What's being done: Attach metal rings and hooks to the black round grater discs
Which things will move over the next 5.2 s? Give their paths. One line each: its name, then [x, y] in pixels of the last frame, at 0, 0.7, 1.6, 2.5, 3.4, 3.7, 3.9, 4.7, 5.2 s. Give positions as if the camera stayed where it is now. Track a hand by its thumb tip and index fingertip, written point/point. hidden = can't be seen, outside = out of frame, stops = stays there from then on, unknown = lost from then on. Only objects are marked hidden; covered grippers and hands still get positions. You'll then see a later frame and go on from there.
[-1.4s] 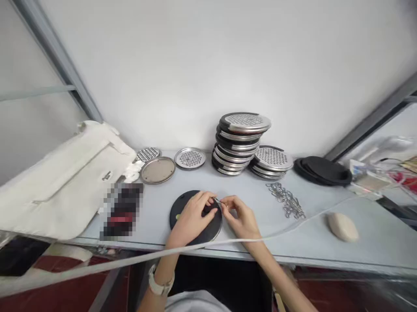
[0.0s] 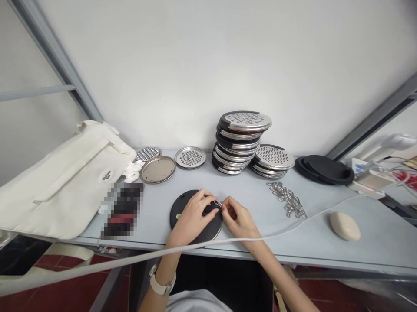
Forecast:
left hand: [217, 209]/[222, 201] [217, 208]/[223, 202] [215, 212]/[220, 207] stops
right hand: [222, 207]/[223, 211] [222, 210]/[224, 214] [221, 208]/[221, 217] [220, 212]/[224, 220] [219, 211]/[222, 218] [220, 211]/[221, 218] [220, 210]/[223, 219] stops

